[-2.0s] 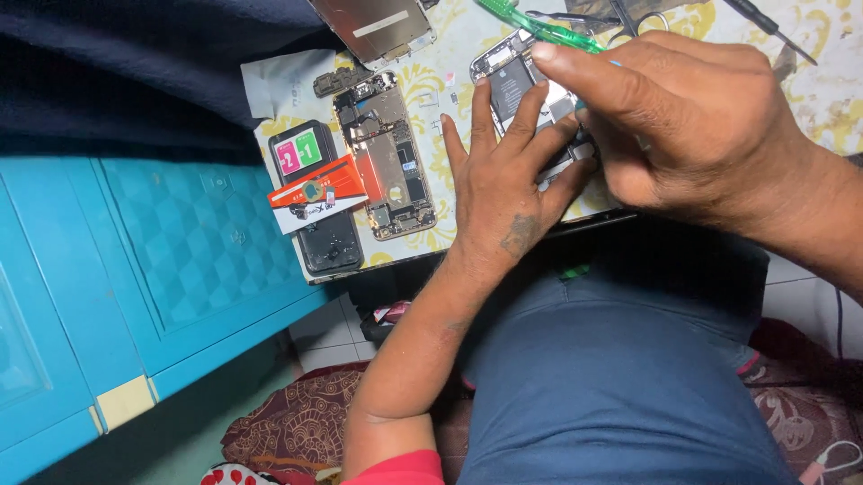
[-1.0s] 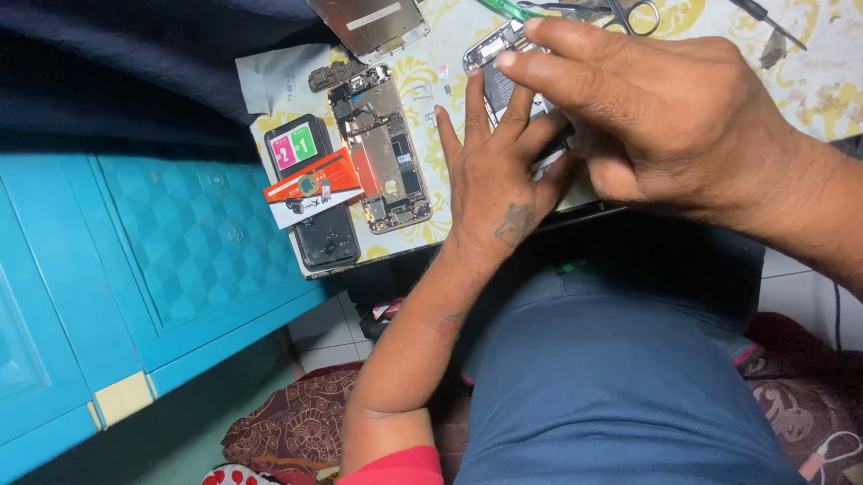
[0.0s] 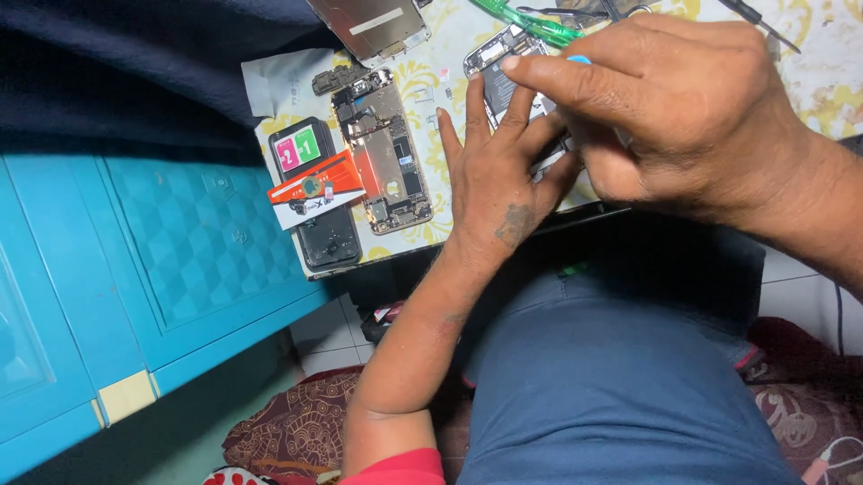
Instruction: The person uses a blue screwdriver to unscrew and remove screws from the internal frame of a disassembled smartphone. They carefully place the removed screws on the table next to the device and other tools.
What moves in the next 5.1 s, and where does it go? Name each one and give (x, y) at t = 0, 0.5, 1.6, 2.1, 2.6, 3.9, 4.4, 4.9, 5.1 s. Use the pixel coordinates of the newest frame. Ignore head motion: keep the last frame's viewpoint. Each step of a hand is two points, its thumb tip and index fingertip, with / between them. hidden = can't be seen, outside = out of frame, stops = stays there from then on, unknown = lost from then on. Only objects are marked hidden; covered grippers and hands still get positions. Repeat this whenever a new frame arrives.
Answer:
blue precision screwdriver: (577, 62) (589, 61) (586, 75) (578, 85) (582, 82) (587, 82) (592, 78) (661, 58) (688, 50)
left hand: (581, 155)/(574, 108) (580, 152)/(570, 109) (582, 156)/(556, 102) stops
right hand: (604, 108)/(519, 68) (616, 110)/(534, 66) (653, 74)/(552, 41) (626, 83)/(545, 40) (636, 89)/(552, 40) (622, 76)/(546, 21) (610, 73)/(541, 12) unknown

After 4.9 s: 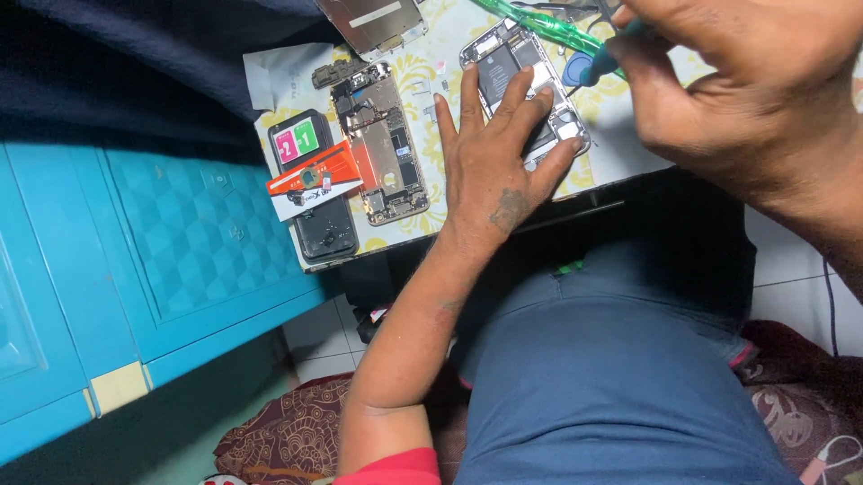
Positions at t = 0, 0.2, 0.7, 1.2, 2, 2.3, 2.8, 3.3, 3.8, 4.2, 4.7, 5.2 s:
blue precision screwdriver: (648, 42) (674, 36) (710, 63) (712, 63) (631, 56) (626, 59) (624, 57) (613, 59) (614, 59) (614, 60) (580, 46) (581, 60)

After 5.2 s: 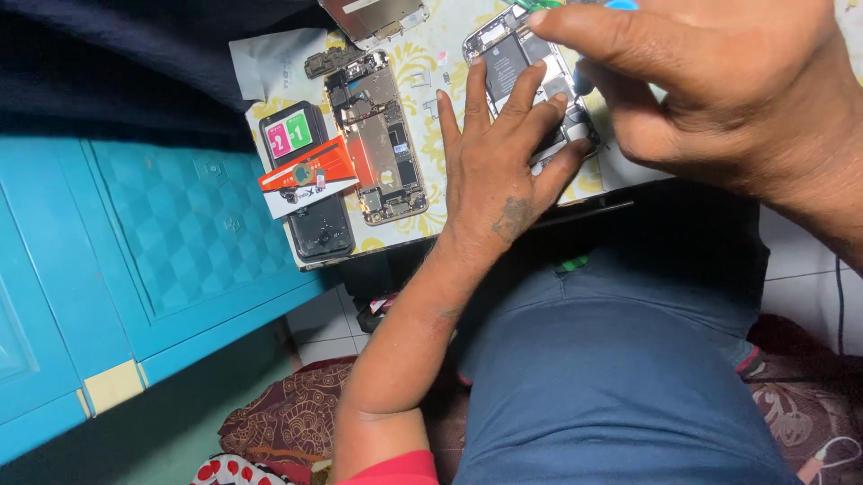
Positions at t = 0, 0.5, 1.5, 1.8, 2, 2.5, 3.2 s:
blue precision screwdriver: (592, 63) (591, 63) (589, 72) (585, 76) (584, 78) (586, 69) (750, 23)
left hand: (583, 148)/(564, 101) (582, 148)/(564, 99) (581, 147)/(564, 103) (580, 146)/(563, 102) (580, 146)/(563, 102) (584, 147)/(563, 102) (556, 146)/(532, 102)
right hand: (646, 65)/(550, 19) (665, 65)/(556, 22) (666, 89)/(556, 38) (659, 97)/(564, 26) (655, 98)/(555, 33) (636, 70)/(544, 33) (806, 14)/outside

